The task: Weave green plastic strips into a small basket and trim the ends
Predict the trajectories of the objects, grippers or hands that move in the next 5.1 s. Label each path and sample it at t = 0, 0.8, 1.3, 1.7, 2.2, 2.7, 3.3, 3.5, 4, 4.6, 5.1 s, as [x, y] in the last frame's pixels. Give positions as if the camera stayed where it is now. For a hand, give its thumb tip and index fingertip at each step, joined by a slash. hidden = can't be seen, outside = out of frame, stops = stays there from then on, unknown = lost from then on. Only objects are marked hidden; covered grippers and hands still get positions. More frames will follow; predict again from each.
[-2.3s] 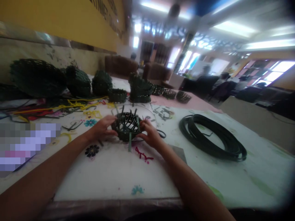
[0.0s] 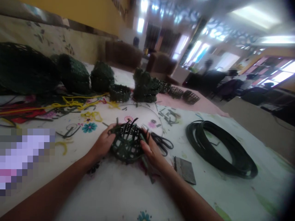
small green woven basket with loose strip ends: [128, 142] [122, 140] [138, 133] [137, 131] [135, 134] [135, 137] [135, 136] [135, 137] [136, 133] [136, 137] [132, 145]
left hand: [118, 133]/[121, 123] [112, 125]/[116, 127] [120, 129]/[121, 116] [130, 145]/[121, 120] [131, 141]/[122, 123] [135, 146]/[122, 124] [132, 145]/[121, 120] [133, 145]/[122, 122] [131, 148]/[121, 120] [121, 133]/[121, 124] [122, 140]/[127, 138]
right hand: [141, 141]/[139, 129] [136, 163]/[141, 132] [143, 149]/[154, 121] [142, 148]/[152, 124] [141, 144]/[147, 128] [137, 150]/[146, 132] [142, 146]/[147, 128] [142, 145]/[146, 130] [140, 148]/[155, 124] [144, 144]/[151, 129] [140, 149]/[145, 133]

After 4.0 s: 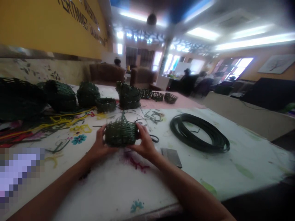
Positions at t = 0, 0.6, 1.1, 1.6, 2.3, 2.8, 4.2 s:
small green woven basket with loose strip ends: [121, 133] [121, 136] [117, 143] [116, 145] [118, 149] [118, 149] [117, 152]
left hand: [118, 147]/[107, 125] [105, 134]/[105, 126] [106, 137]/[110, 136] [108, 138]/[108, 140] [114, 144]/[109, 150] [116, 146]/[109, 144] [114, 147]/[113, 141]
right hand: [127, 145]/[135, 122] [131, 142]/[131, 126] [128, 147]/[127, 130] [127, 148]/[124, 132] [128, 146]/[115, 143] [131, 146]/[121, 136] [130, 151]/[123, 136]

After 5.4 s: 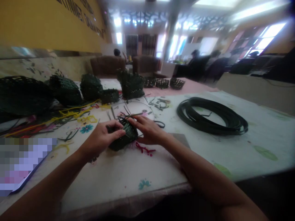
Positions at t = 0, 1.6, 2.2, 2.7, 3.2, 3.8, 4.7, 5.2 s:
small green woven basket with loose strip ends: [123, 134] [105, 122] [105, 121] [104, 122] [110, 125] stops
black-handled scissors: [158, 124] [147, 122] [147, 123] [130, 135] [128, 137] [127, 137] [142, 119] [148, 121]
left hand: [126, 131]/[123, 132] [100, 115]/[101, 119] [98, 114]/[100, 120] [97, 113]/[99, 120] [105, 118]/[107, 125] [107, 119]/[108, 127] [104, 118]/[105, 127] [110, 123]/[108, 132]
right hand: [136, 135]/[126, 118] [154, 126]/[152, 123] [151, 126]/[151, 125] [126, 143]/[123, 127] [124, 149]/[122, 130] [123, 153]/[123, 132] [139, 126]/[141, 118] [134, 128]/[137, 111]

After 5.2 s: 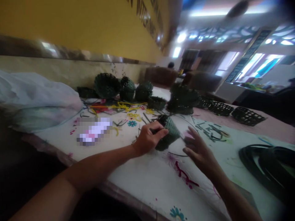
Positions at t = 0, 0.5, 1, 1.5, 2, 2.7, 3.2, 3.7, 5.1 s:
small green woven basket with loose strip ends: [166, 133] [174, 141] [176, 141] [174, 142] [176, 142] [175, 143] [174, 143] [174, 144] [173, 147]
black-handled scissors: [205, 144] [220, 153] stops
left hand: [169, 130]/[162, 136] [176, 138]/[174, 132] [169, 140]/[169, 139] [171, 137]/[164, 138] [171, 138]/[171, 133] [171, 136]/[165, 137] [170, 136]/[164, 136] [170, 137]/[162, 136] [172, 147]/[166, 147]
right hand: [183, 144]/[188, 128] [178, 153]/[184, 127] [179, 154]/[183, 127] [179, 154]/[182, 127] [182, 152]/[183, 127] [180, 154]/[181, 128] [181, 153]/[182, 128] [180, 154]/[181, 128] [177, 159]/[179, 130]

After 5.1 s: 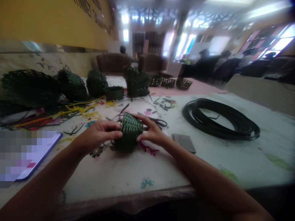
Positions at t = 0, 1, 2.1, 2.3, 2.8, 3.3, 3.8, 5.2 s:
small green woven basket with loose strip ends: [128, 133] [127, 134] [127, 137] [127, 137] [125, 140] [125, 131] [123, 127] [121, 133]
left hand: [124, 135]/[121, 136] [124, 135]/[117, 140] [126, 137]/[114, 142] [127, 135]/[116, 140] [122, 139]/[114, 142] [117, 119]/[121, 125] [118, 120]/[117, 124] [118, 122]/[115, 128]
right hand: [135, 142]/[132, 115] [134, 144]/[131, 117] [135, 145]/[131, 119] [135, 144]/[131, 119] [136, 147]/[129, 120] [133, 137]/[133, 114] [137, 126]/[134, 113] [136, 132]/[133, 117]

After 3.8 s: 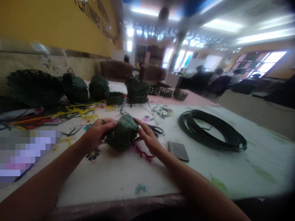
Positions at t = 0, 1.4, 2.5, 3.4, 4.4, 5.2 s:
small green woven basket with loose strip ends: [123, 131] [120, 137] [119, 138] [117, 139] [124, 123] [131, 126]
left hand: [119, 124]/[117, 128] [118, 126]/[115, 132] [116, 128]/[113, 134] [116, 130]/[112, 134] [119, 131]/[117, 126] [125, 136]/[123, 131]
right hand: [135, 131]/[133, 119] [134, 136]/[132, 122] [134, 139]/[132, 123] [133, 140]/[131, 124] [133, 135]/[138, 115] [132, 141]/[140, 113]

